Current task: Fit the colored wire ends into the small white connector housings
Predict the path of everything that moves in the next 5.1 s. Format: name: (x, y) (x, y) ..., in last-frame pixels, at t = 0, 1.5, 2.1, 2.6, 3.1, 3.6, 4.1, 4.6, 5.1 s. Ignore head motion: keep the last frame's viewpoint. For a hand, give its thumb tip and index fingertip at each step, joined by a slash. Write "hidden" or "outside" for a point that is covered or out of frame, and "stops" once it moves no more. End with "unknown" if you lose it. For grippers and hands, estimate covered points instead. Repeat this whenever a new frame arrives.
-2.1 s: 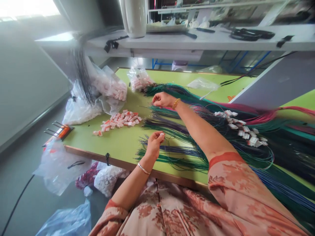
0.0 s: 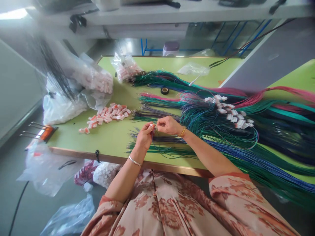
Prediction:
thin teal wire: hidden hidden hidden hidden hidden hidden hidden (157, 96) (145, 98)
right hand: (158, 128)/(159, 130) (155, 128)/(157, 130) (160, 111)/(158, 113) (160, 104)/(160, 105) (160, 99)/(159, 100) (158, 99)/(158, 100) (155, 100)/(154, 99) (158, 96)/(157, 96) (146, 100)/(147, 101)

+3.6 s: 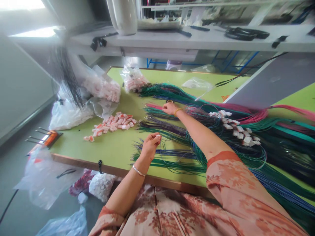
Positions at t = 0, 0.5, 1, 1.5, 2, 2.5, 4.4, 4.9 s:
thin teal wire: hidden hidden (163, 107) (152, 109) (159, 128) (159, 132) (166, 131) (165, 131)
right hand: (164, 110)/(163, 111) (160, 111)/(160, 110) (164, 107)/(163, 107) (154, 112)/(154, 112) (160, 130)/(161, 131) (161, 133)/(162, 134) (157, 106)/(158, 105) (150, 101)/(149, 102)

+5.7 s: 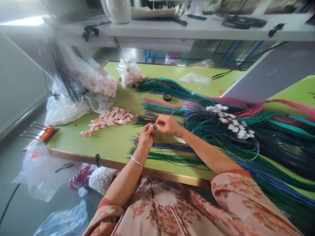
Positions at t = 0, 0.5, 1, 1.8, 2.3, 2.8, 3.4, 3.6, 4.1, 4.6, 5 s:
small white connector housing: (152, 127) (153, 127) (154, 128) (183, 108) (215, 109) hidden hidden hidden hidden hidden hidden
small white connector housing: hidden hidden hidden hidden hidden hidden (115, 126) (118, 135) (127, 146) (130, 146) (130, 146)
thin green wire: hidden hidden hidden hidden hidden hidden (148, 147) (145, 147) (131, 146) (134, 147) (135, 146)
left hand: (154, 126)/(151, 125) (154, 126)/(151, 125) (156, 126)/(153, 125) (150, 124)/(150, 121) (152, 125)/(153, 122) (122, 125)/(124, 118) (116, 128)/(118, 125) (118, 135)/(118, 131) (126, 146)/(126, 141) (129, 147)/(129, 142) (132, 147)/(132, 143)
right hand: (157, 126)/(157, 126) (158, 126)/(158, 127) (158, 128)/(158, 128) (184, 116)/(187, 106) (211, 119)/(210, 114) (218, 116)/(217, 110) (152, 151)/(151, 150) (147, 150)/(147, 151) (133, 149)/(134, 149) (136, 150)/(137, 151) (135, 150)/(137, 151)

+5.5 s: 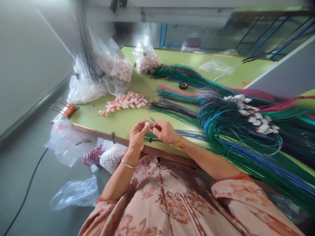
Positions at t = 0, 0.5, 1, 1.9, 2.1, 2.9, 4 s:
small white connector housing: (147, 125) (149, 127) (148, 130) (150, 131) (149, 132) (149, 128) (152, 129)
thin green wire: (152, 127) (152, 130) (153, 135) hidden hidden hidden hidden
thin blue wire: hidden hidden hidden (155, 122) (156, 123) (154, 127) (155, 129)
left hand: (150, 125)/(148, 123) (152, 127)/(149, 125) (151, 130)/(149, 128) (152, 131)/(150, 128) (151, 131)/(150, 129) (150, 129)/(149, 125) (155, 129)/(152, 127)
right hand: (153, 131)/(154, 132) (153, 132)/(155, 134) (157, 128)/(158, 130) (157, 123)/(156, 124) (158, 122)/(159, 123) (155, 128)/(156, 129) (156, 133)/(157, 135)

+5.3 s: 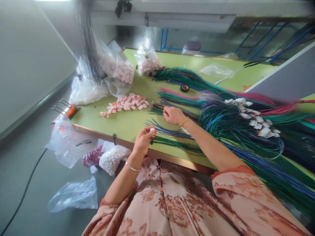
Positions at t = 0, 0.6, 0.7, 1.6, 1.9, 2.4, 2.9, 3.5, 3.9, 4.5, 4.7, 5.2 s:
thin black wire: hidden hidden hidden hidden (171, 111) (149, 109) (160, 128) (160, 131) (160, 131) hidden hidden hidden
right hand: (165, 114)/(165, 114) (173, 115)/(173, 116) (173, 115)/(172, 114) (169, 116)/(169, 116) (172, 113)/(171, 114) (150, 112)/(150, 112) (160, 130)/(162, 131) (160, 134)/(162, 134) (160, 133)/(162, 135) (164, 105)/(163, 106) (164, 106)/(164, 107) (162, 102)/(161, 102)

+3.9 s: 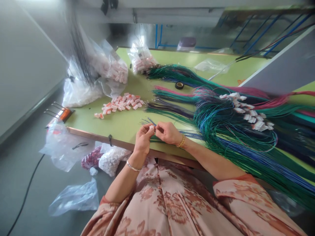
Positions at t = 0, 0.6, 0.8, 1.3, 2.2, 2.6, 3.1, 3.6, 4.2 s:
small white connector housing: (152, 128) (152, 128) (151, 128) (152, 127) (152, 124) (152, 124) (154, 126) (156, 123) (155, 123)
thin dark purple wire: hidden hidden hidden (156, 98) (157, 124) (157, 125) (157, 126) (160, 122) hidden
left hand: (154, 127)/(151, 126) (153, 127)/(152, 125) (152, 128)/(151, 126) (153, 127)/(152, 125) (153, 124)/(152, 122) (153, 124)/(152, 122) (156, 124)/(154, 124) stops
right hand: (156, 132)/(158, 134) (160, 104)/(159, 104) (159, 105)/(159, 105) (157, 100)/(156, 101) (159, 126)/(160, 127) (160, 127)/(160, 128) (158, 128)/(160, 130) (161, 121)/(162, 123) (169, 101)/(167, 102)

